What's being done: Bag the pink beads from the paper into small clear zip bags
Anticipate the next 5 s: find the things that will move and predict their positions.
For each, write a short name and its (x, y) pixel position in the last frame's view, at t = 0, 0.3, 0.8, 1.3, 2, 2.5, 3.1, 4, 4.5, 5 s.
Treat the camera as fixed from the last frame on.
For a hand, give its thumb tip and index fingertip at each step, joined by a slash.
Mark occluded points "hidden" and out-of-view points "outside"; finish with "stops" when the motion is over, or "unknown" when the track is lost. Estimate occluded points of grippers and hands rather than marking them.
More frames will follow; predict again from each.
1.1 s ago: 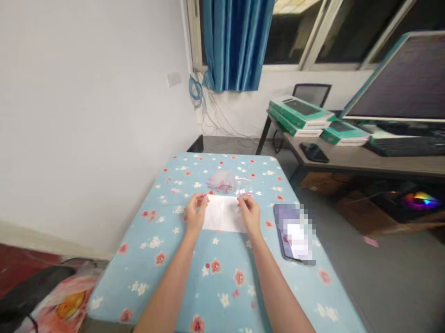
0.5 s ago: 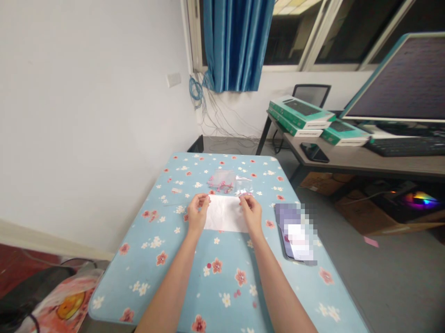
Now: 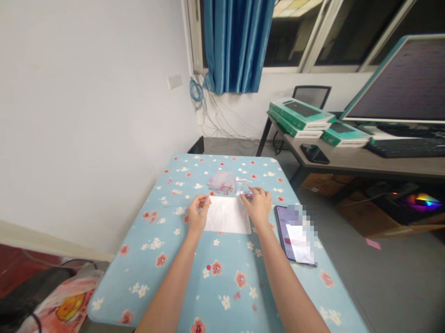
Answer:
small clear zip bag: (243, 191) (243, 189) (240, 194) (231, 200) (224, 193) (223, 210) (225, 213) (223, 209) stops
left hand: (208, 199)/(208, 198) (208, 199)/(208, 199) (212, 200)/(212, 200) (213, 199)/(219, 200) (213, 201)/(215, 205) (224, 213)/(225, 215) (227, 215)/(225, 220) (222, 211)/(225, 213) (222, 212)/(224, 217) (222, 216)/(224, 222)
right hand: (244, 195)/(249, 187) (247, 196)/(247, 194) (250, 195)/(249, 196) (243, 199)/(243, 202) (234, 203)/(235, 202) (224, 211)/(223, 211) (226, 209)/(224, 213) (225, 212)/(222, 209) (227, 209)/(224, 211) (238, 204)/(235, 205)

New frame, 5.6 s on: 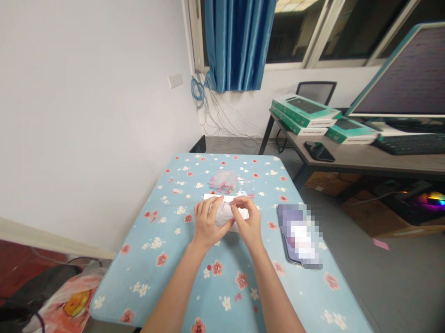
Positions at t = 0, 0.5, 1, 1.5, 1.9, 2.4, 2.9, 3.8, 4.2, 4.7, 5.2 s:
small clear zip bag: (224, 212) (224, 213) (225, 209) (222, 205) (222, 208) (227, 200) (225, 206) (188, 198) (178, 203) (183, 203) (185, 203)
handful of pink beads: hidden hidden (218, 214) (230, 210) (231, 213) (232, 214) (235, 214) hidden hidden hidden hidden
left hand: (231, 216)/(223, 197) (229, 216)/(223, 196) (226, 217)/(220, 193) (216, 204)/(212, 193) (213, 202)/(211, 191) (212, 207)/(214, 189) (214, 202)/(218, 198) (180, 194)/(181, 194) (176, 199)/(167, 195) (188, 204)/(186, 196) (192, 202)/(190, 197)
right hand: (235, 206)/(233, 202) (228, 207)/(224, 210) (242, 199)/(238, 203) (235, 203)/(232, 205) (233, 203)/(229, 204) (233, 204)/(233, 204) (234, 202)/(232, 204) (217, 200)/(222, 205) stops

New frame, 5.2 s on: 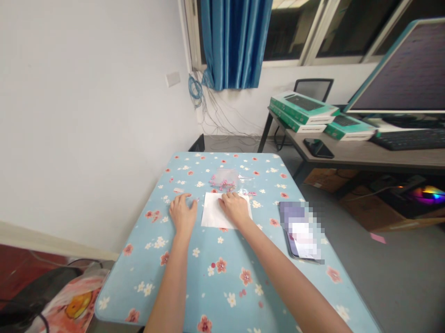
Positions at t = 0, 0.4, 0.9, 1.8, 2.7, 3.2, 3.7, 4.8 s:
small clear zip bag: (247, 186) (247, 186) (242, 183) (251, 188) (240, 206) (221, 223) (217, 226) (222, 227)
left hand: (193, 200)/(191, 196) (193, 200)/(191, 195) (193, 199)/(191, 195) (208, 201)/(210, 198) (212, 198)/(212, 201) (220, 208)/(217, 221) (217, 211)/(214, 222) (222, 226)/(233, 204)
right hand: (222, 200)/(224, 202) (223, 199)/(223, 198) (234, 186)/(234, 185) (256, 181)/(254, 179) (238, 194)/(237, 195) (223, 210)/(218, 213) (222, 212)/(216, 214) (231, 210)/(229, 214)

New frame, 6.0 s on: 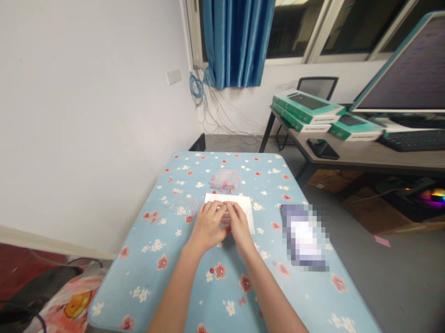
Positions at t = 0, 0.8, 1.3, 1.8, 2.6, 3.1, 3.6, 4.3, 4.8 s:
small clear zip bag: (225, 218) (229, 215) (227, 214) (228, 213) (194, 204) (183, 202) (186, 203) (181, 202) (181, 202)
handful of pink beads: hidden (220, 222) (237, 216) (238, 215) hidden hidden hidden hidden (231, 204)
left hand: (227, 223)/(230, 208) (220, 221)/(225, 196) (226, 221)/(227, 195) (229, 220)/(226, 197) (188, 197)/(185, 193) (176, 204)/(170, 198) (184, 202)/(183, 195) (209, 205)/(213, 201) (209, 204)/(213, 201)
right hand: (228, 204)/(223, 205) (244, 200)/(240, 205) stops

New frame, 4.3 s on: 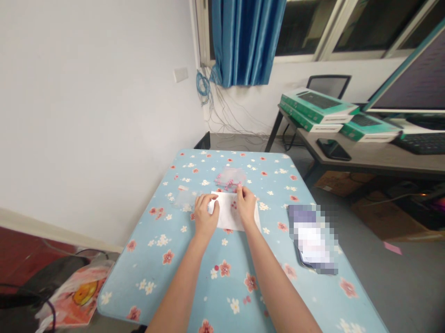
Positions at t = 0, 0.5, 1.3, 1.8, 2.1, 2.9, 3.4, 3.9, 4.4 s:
small clear zip bag: hidden hidden (228, 180) (228, 180) (228, 181) (228, 180) (229, 196) (230, 201) (227, 201)
left hand: (214, 202)/(218, 199) (214, 202)/(218, 199) (217, 204)/(222, 200) (230, 197)/(232, 193) (222, 181)/(222, 177) (221, 177)/(223, 178) (213, 185)/(211, 187) (221, 197)/(213, 193) (232, 204)/(232, 201)
right hand: (240, 185)/(234, 193) (243, 185)/(236, 194) (266, 185)/(256, 191) (279, 197)/(272, 198) (275, 195)/(269, 197) (273, 195)/(268, 197) (252, 197)/(247, 198) (239, 203)/(237, 206) (235, 206)/(232, 206)

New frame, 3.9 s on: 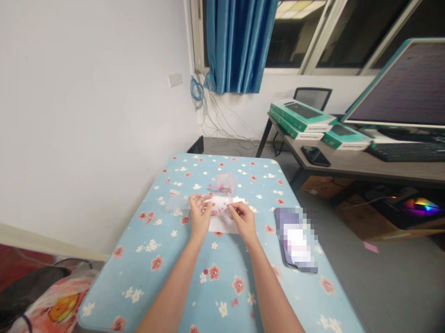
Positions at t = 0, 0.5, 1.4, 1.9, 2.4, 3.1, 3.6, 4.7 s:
small clear zip bag: (220, 204) (217, 205) (218, 206) (218, 206) (220, 209) (221, 209) (219, 212) (229, 201)
left hand: (212, 201)/(204, 197) (222, 207)/(222, 205) (221, 207)/(223, 207) (219, 207)/(221, 208) (218, 210)/(220, 211) (216, 209)/(217, 210) (214, 205)/(215, 206) (221, 206)/(222, 202)
right hand: (229, 207)/(227, 210) (225, 209)/(222, 210) (223, 210)/(223, 213) (223, 210)/(223, 212) (224, 210)/(224, 213) (230, 209)/(227, 209) (224, 210)/(220, 209) (241, 201)/(241, 201)

